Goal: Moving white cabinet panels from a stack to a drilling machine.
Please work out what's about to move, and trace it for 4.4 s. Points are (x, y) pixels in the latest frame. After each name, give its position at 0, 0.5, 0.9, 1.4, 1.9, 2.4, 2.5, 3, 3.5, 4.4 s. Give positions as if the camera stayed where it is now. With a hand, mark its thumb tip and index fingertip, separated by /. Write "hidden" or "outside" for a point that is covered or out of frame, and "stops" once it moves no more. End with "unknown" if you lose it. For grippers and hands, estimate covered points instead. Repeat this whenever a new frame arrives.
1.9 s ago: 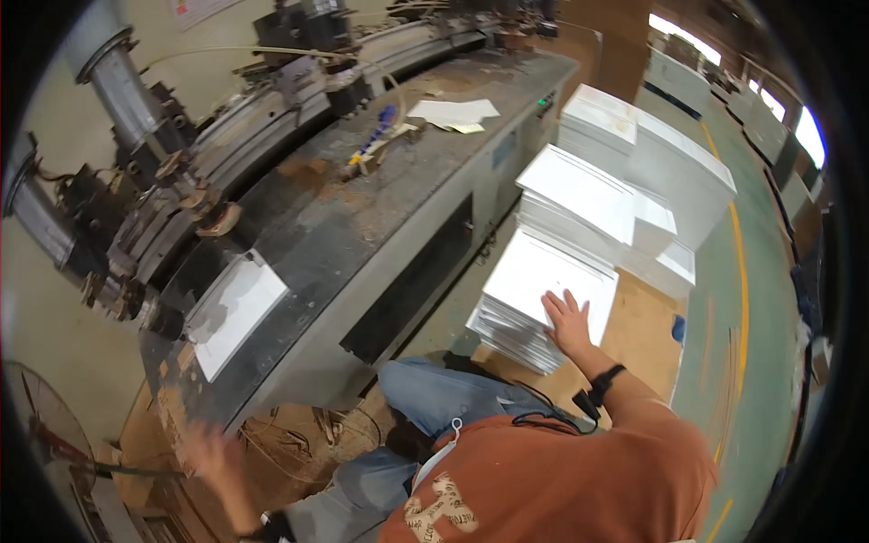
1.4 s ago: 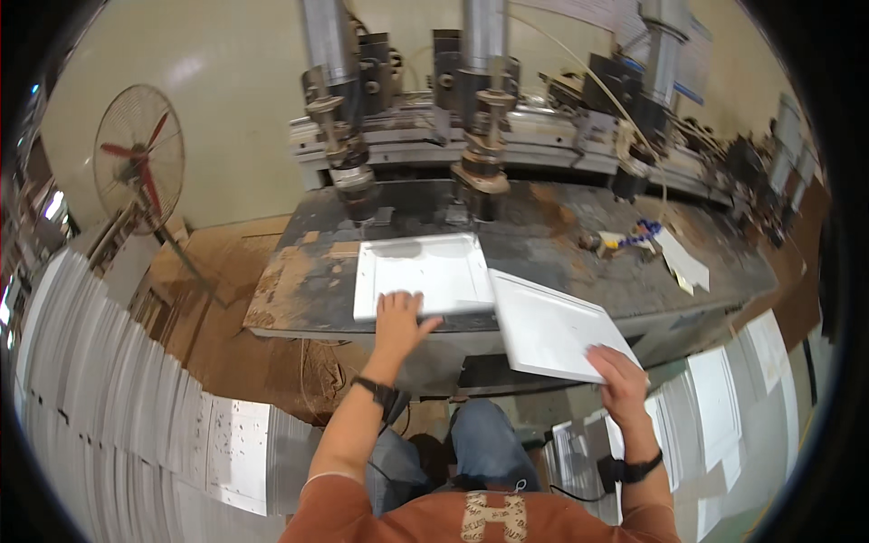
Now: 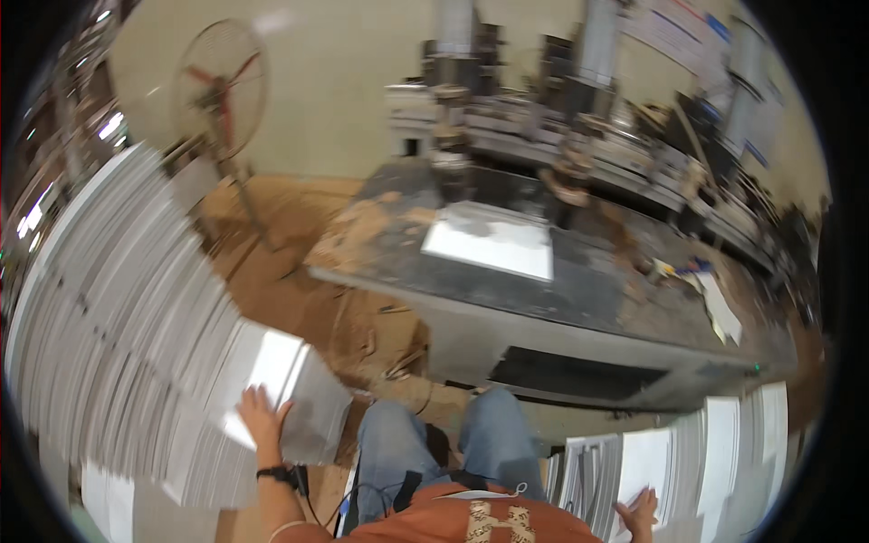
white cabinet panel: (492, 242) (492, 242) (471, 311) (274, 389) (266, 364) hidden hidden hidden (264, 382) hidden
white cabinet panel: (644, 475) (649, 465) (582, 306) (491, 235) (490, 239) (490, 239) (490, 239) (498, 274) (391, 376) (253, 378)
white cabinet panel: hidden hidden hidden hidden (656, 462) (637, 477) (638, 484) (653, 356) (514, 256) (484, 241)
left hand: (287, 403)/(260, 388) (489, 279)/(479, 254) (446, 351)/(457, 334) (264, 439)/(266, 418) (264, 397)/(247, 379) (487, 268)/(485, 245) (493, 268)/(483, 244) (483, 318)/(481, 294) (356, 423)/(373, 404) (286, 376)/(270, 356)
right hand: (624, 505)/(653, 483) (625, 510)/(643, 484) (603, 355)/(594, 333) (512, 276)/(517, 256) (589, 450)/(618, 416) (587, 515)/(607, 499) (591, 519)/(609, 506) (652, 433)/(662, 409) (531, 299)/(532, 277) (592, 520)/(625, 485)

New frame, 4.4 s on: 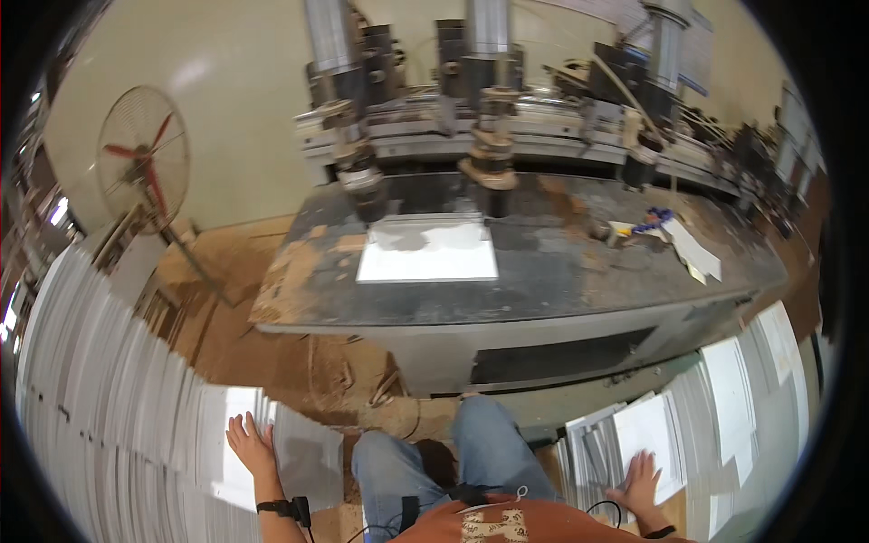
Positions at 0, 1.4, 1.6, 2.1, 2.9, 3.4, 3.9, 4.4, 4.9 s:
white cabinet panel: (428, 250) (241, 430) (232, 436) (224, 437) (224, 437) (224, 437) hidden hidden hidden
white cabinet panel: (648, 445) (434, 241) (430, 248) (430, 248) (425, 321) (264, 446) (230, 433) (222, 433) (222, 433)
white cabinet panel: (729, 396) (729, 396) (729, 396) (729, 396) (595, 312) (439, 246) (436, 249) (436, 249) (427, 255)
white cabinet panel: hidden hidden hidden hidden (732, 407) (730, 407) (729, 408) (727, 408) (568, 297)
left hand: (267, 431)/(246, 415) (255, 466)/(248, 444) (255, 444)/(233, 429) (343, 385)/(334, 364) (408, 358)/(412, 339) (268, 491)/(265, 473) (259, 445)/(229, 430) (404, 327)/(399, 304) (442, 295)/(422, 269)
right hand: (613, 499)/(638, 457) (474, 279)/(471, 257) (502, 283)/(501, 251) (703, 468)/(729, 448) (653, 380)/(649, 358) (486, 279)/(487, 257) (552, 285)/(553, 252) (714, 449)/(725, 436) (630, 348)/(622, 326)

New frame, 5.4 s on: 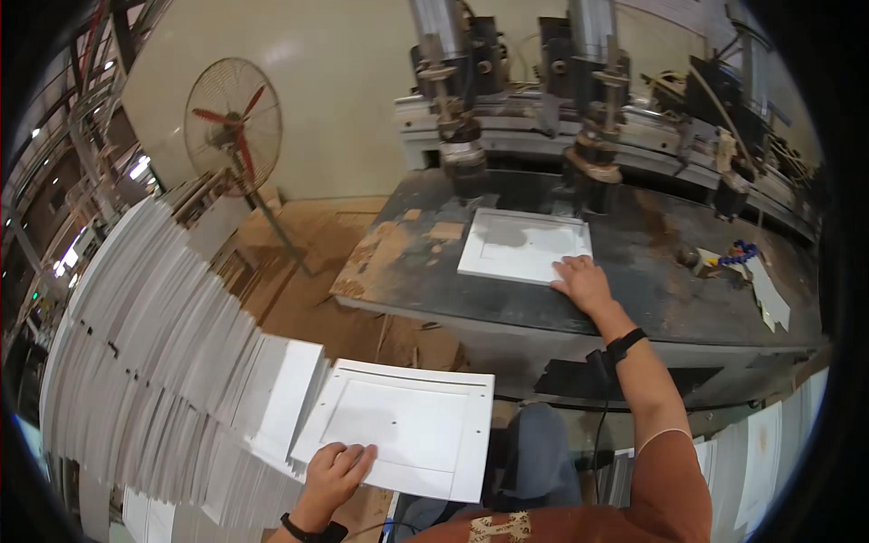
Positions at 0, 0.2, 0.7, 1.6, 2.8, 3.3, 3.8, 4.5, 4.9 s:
white cabinet panel: (396, 426) (316, 407) (275, 394) (280, 394) hidden hidden hidden hidden hidden
white cabinet panel: (525, 247) (522, 242) (517, 250) (510, 247) (277, 397) (271, 389) (271, 389) (271, 389) hidden
white cabinet panel with brown stain: (763, 448) (763, 448) (763, 448) (614, 300) (520, 251) (520, 251) (520, 251) (306, 410) (279, 393)
white cabinet panel: hidden hidden hidden (762, 468) hidden (755, 470) (704, 385) (517, 245) (519, 250)
left hand: (359, 466)/(374, 450) (299, 455)/(302, 436) (297, 425)/(273, 405) (521, 304)/(504, 272) (283, 423)/(271, 406) (402, 373)/(397, 354) (531, 300)/(514, 272) (302, 449)/(304, 430) (301, 408)/(269, 389)
right hand: (554, 288)/(557, 266) (553, 283)/(558, 263) (731, 408)/(754, 382) (667, 341)/(658, 322) (573, 299)/(580, 271) (716, 519)/(744, 504) (719, 459)/(727, 444) (550, 285)/(553, 265) (622, 323)/(628, 299)

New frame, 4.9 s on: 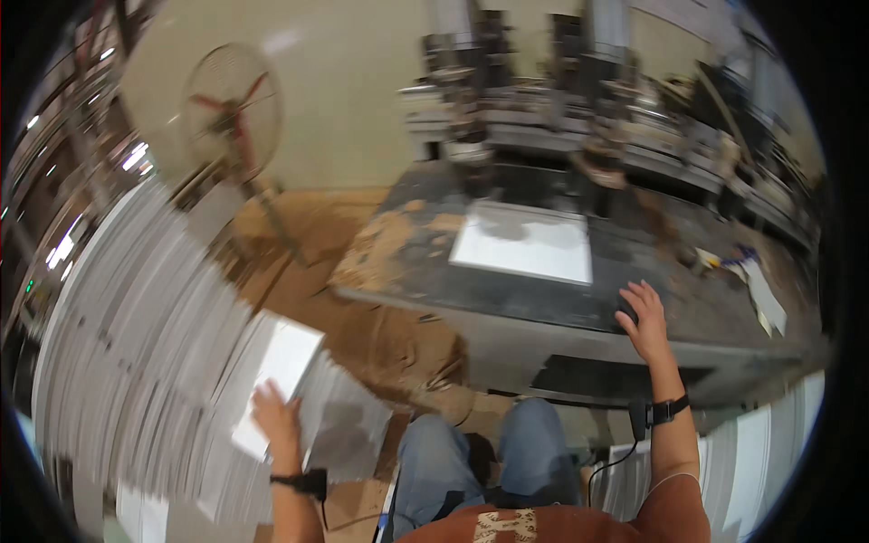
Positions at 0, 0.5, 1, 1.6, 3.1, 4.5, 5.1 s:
white cabinet panel with brown stain: (276, 387) (260, 377) (270, 391) (270, 391) hidden hidden hidden
white cabinet panel: (523, 242) (523, 242) (523, 242) (505, 328) (257, 385) hidden hidden
white cabinet panel: (749, 465) (749, 465) (736, 446) (584, 276) (520, 244) (257, 387) (248, 392)
white cabinet panel: hidden hidden hidden (754, 464) (734, 442) (522, 243) (522, 243)
white cabinet panel: hidden hidden hidden hidden (750, 468) (750, 468) (726, 427)
left hand: (298, 403)/(265, 383) (285, 385)/(265, 375) (331, 366)/(315, 337) (485, 369)/(492, 350) (522, 281)/(512, 254) (276, 399)/(247, 381) (528, 283)/(515, 254)
right hand: (624, 319)/(630, 295) (708, 522)/(732, 509) (711, 505)/(726, 491) (634, 311)/(626, 293) (708, 510)/(720, 498) (720, 421)/(742, 396) (708, 500)/(725, 481)

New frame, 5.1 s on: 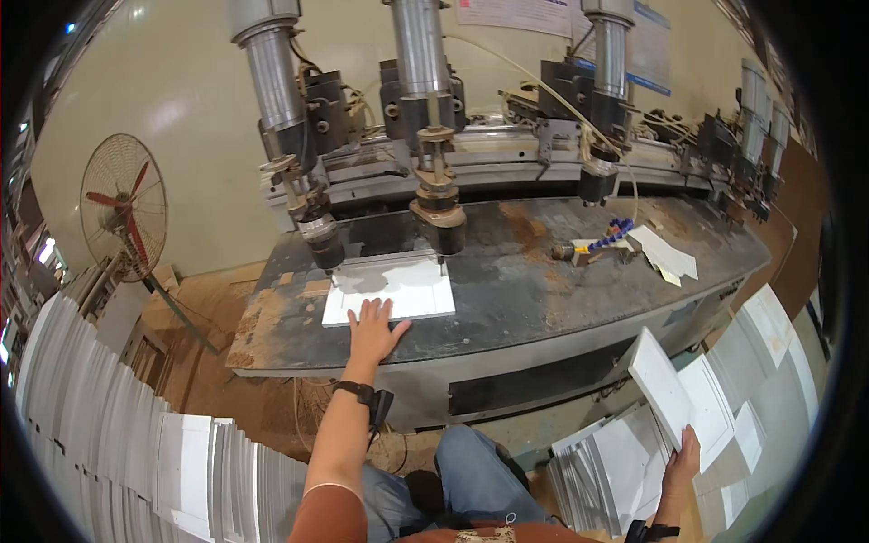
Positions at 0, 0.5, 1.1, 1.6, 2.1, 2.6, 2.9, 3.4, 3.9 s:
white cabinet panel: (388, 289) (342, 420) (187, 472) (183, 470) (183, 470) (183, 470) hidden hidden hidden
white cabinet panel: (663, 387) (439, 308) (393, 288) (393, 288) (389, 295) (280, 475) (198, 460) (189, 464) (179, 468)
white cabinet panel: (707, 407) (707, 407) (707, 407) (701, 408) (549, 351) (389, 290) (393, 285) (182, 464) (182, 464)
white cabinet panel: (631, 462) (631, 462) (631, 462) (631, 462) (631, 462) (637, 460) (639, 459) (642, 457) (578, 364)
left hand: (405, 325)/(387, 301) (331, 458)/(341, 438) (210, 488)/(187, 473) (344, 384)/(335, 355) (402, 339)/(384, 313) (268, 518)/(273, 499) (208, 495)/(188, 477) (291, 417)/(273, 395) (406, 322)/(389, 299)
right hand: (680, 452)/(688, 430) (506, 329)/(491, 312) (473, 319)/(471, 290) (686, 460)/(705, 446) (626, 387)/(619, 375) (442, 320)/(438, 296) (433, 317)/(432, 291) (596, 514)/(627, 481) (625, 419)/(618, 402)

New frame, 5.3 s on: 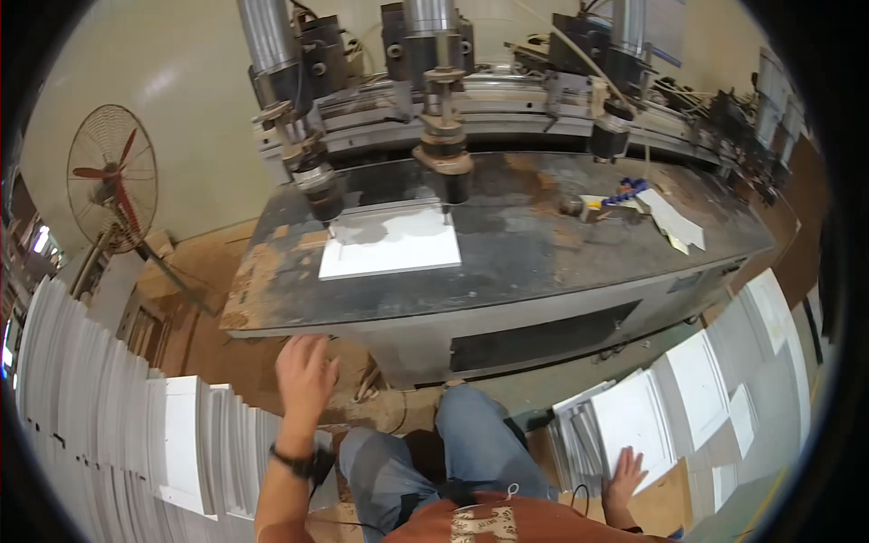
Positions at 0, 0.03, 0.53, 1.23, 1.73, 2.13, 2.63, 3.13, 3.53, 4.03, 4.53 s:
white cabinet panel: (391, 243) (391, 243) (388, 248) (188, 438) (177, 438) (171, 439) (171, 439) (171, 439) hidden hidden hidden
white cabinet panel: (634, 430) (631, 429) (549, 309) (388, 236) (394, 240) (394, 240) (382, 277) (203, 422) (171, 436) stops
white cabinet panel: (698, 387) (698, 387) (698, 387) (698, 387) (698, 387) (692, 387) (516, 289) (394, 235) (391, 241) (391, 241) (399, 258)
white cabinet panel: hidden hidden hidden hidden hidden hidden (694, 393) (694, 393) (694, 393) (691, 390) (598, 300)
left hand: (323, 368)/(312, 347) (355, 344)/(348, 322) (410, 289)/(387, 263) (205, 482)/(195, 460) (213, 440)/(188, 424) (394, 291)/(383, 263) (394, 329)/(379, 302) (214, 483)/(208, 455) (197, 450)/(169, 436) (374, 312)/(369, 286) (411, 305)/(394, 277)
right hand: (605, 484)/(627, 453) (607, 481)/(624, 453) (614, 362)/(604, 345) (423, 269)/(419, 247) (688, 366)/(711, 345) (679, 440)/(693, 419) (587, 326)/(572, 306) (431, 270)/(430, 247) (525, 285)/(525, 251) (675, 447)/(694, 428) (647, 366)/(645, 346)

